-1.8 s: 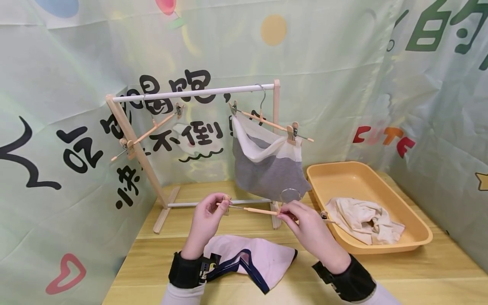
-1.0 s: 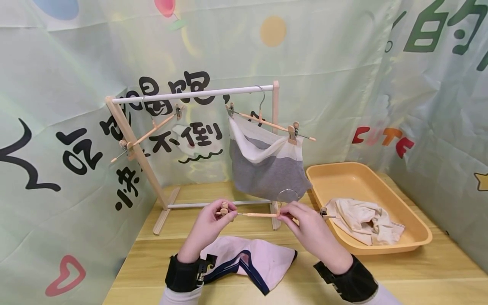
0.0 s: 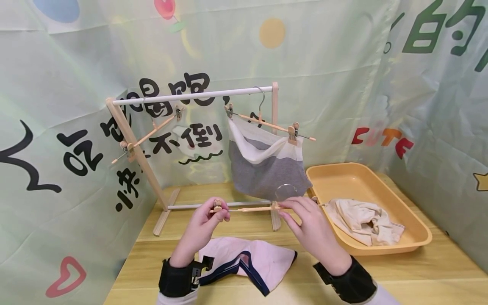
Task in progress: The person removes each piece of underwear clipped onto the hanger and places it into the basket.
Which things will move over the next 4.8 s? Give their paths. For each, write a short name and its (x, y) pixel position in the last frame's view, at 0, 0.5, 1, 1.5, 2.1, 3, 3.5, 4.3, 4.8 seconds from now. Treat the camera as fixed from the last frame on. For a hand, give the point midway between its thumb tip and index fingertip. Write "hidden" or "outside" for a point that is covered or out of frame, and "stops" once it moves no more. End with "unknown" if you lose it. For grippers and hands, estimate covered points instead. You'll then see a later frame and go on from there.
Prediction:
wooden clip hanger: (268, 208) (244, 187) (213, 166) (185, 147) (181, 130) (181, 125) (184, 129) stops
pink underwear with navy trim: (248, 261) (248, 261) (248, 261) (248, 261) (248, 261) (248, 261) (248, 261) (248, 261) (239, 267)
left hand: (230, 211) (198, 203) (172, 196) (150, 183) (152, 159) (156, 145) (159, 147) (165, 152) (170, 170)
right hand: (284, 211) (294, 206) (276, 219) (267, 249) (266, 262) (264, 269) (265, 269) (268, 268) (271, 271)

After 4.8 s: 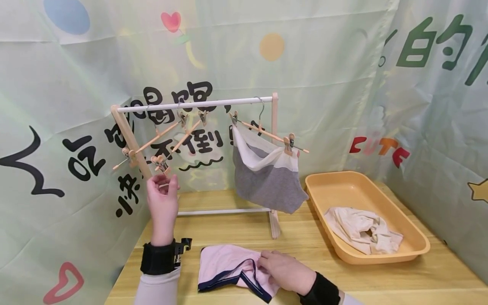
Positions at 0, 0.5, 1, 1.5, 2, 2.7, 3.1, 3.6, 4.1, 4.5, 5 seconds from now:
pink underwear with navy trim: (239, 269) (239, 267) (237, 266) (236, 262) (273, 246) (316, 209) (342, 198) (354, 199) (351, 205) (349, 214) (348, 220)
left hand: (172, 175) (185, 187) (196, 193) (202, 199) (209, 201) (217, 203) (221, 205) (224, 206) (226, 206) stops
right hand: (270, 279) (272, 277) (271, 273) (272, 252) (289, 223) (343, 194) (372, 186) (388, 185) (385, 195) (380, 214) (373, 231)

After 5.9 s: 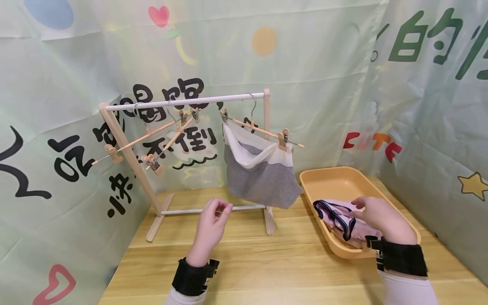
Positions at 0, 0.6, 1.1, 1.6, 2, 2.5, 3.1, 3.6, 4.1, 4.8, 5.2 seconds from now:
wooden clip hanger: (254, 129) (254, 129) (254, 129) (253, 128) (254, 128) (252, 128) (249, 127) (248, 129) (246, 129) stops
gray underwear with white waistband: (260, 172) (260, 172) (260, 172) (278, 180) (278, 181) (272, 183) (261, 183) (254, 178) (253, 170) (246, 172) (245, 170)
left hand: (235, 207) (263, 160) (282, 138) (293, 135) (295, 137) (286, 138) (272, 142) (255, 141) (244, 144) (229, 138) (227, 137)
right hand: (357, 212) (349, 204) (342, 205) (340, 205) (340, 206) (337, 205) (335, 205) stops

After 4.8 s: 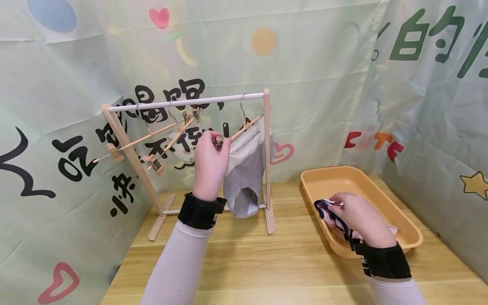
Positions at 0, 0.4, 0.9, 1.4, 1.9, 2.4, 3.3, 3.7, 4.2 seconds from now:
wooden clip hanger: (243, 130) (242, 129) (236, 125) (232, 126) (226, 136) (220, 144) (221, 165) (221, 169) (222, 173)
gray underwear with white waistband: (246, 171) (245, 170) (240, 165) (236, 166) (233, 174) (230, 181) (229, 198) (228, 203) (229, 208)
left hand: (229, 138) (227, 137) (220, 136) (212, 141) (204, 156) (196, 167) (194, 185) (194, 191) (195, 192)
right hand: (334, 207) (334, 207) (330, 205) (328, 203) (324, 199) (318, 200) (315, 201) stops

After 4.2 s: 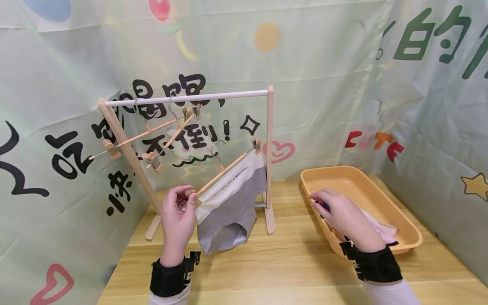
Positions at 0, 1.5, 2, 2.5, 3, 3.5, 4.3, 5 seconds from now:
wooden clip hanger: (223, 172) (255, 199) (262, 204) (259, 208) (256, 208) (254, 207) (248, 213) (248, 222)
gray underwear with white waistband: (230, 208) (251, 227) (258, 229) (258, 234) (256, 235) (255, 236) (261, 241) (259, 246)
left hand: (196, 192) (221, 204) (227, 209) (224, 206) (222, 207) (222, 207) (251, 211) (253, 222)
right hand: (316, 203) (313, 194) (312, 190) (306, 197) (306, 202) (303, 200) (296, 206) (291, 211)

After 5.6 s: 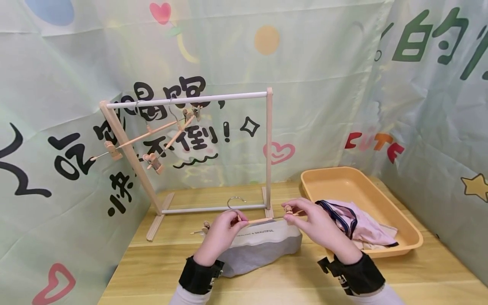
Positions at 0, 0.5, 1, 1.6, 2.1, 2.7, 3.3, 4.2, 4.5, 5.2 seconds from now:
wooden clip hanger: (246, 223) (245, 222) (245, 222) (246, 223) (245, 222) (246, 222) (246, 222) (246, 221) (247, 223) (259, 230)
left hand: (251, 224) (251, 223) (251, 223) (252, 224) (252, 224) (252, 224) (252, 223) (252, 223) (254, 224) (264, 232)
right hand: (287, 212) (288, 211) (289, 213) (290, 214) (290, 215) (291, 215) (291, 216) (289, 209) (285, 210) (264, 233)

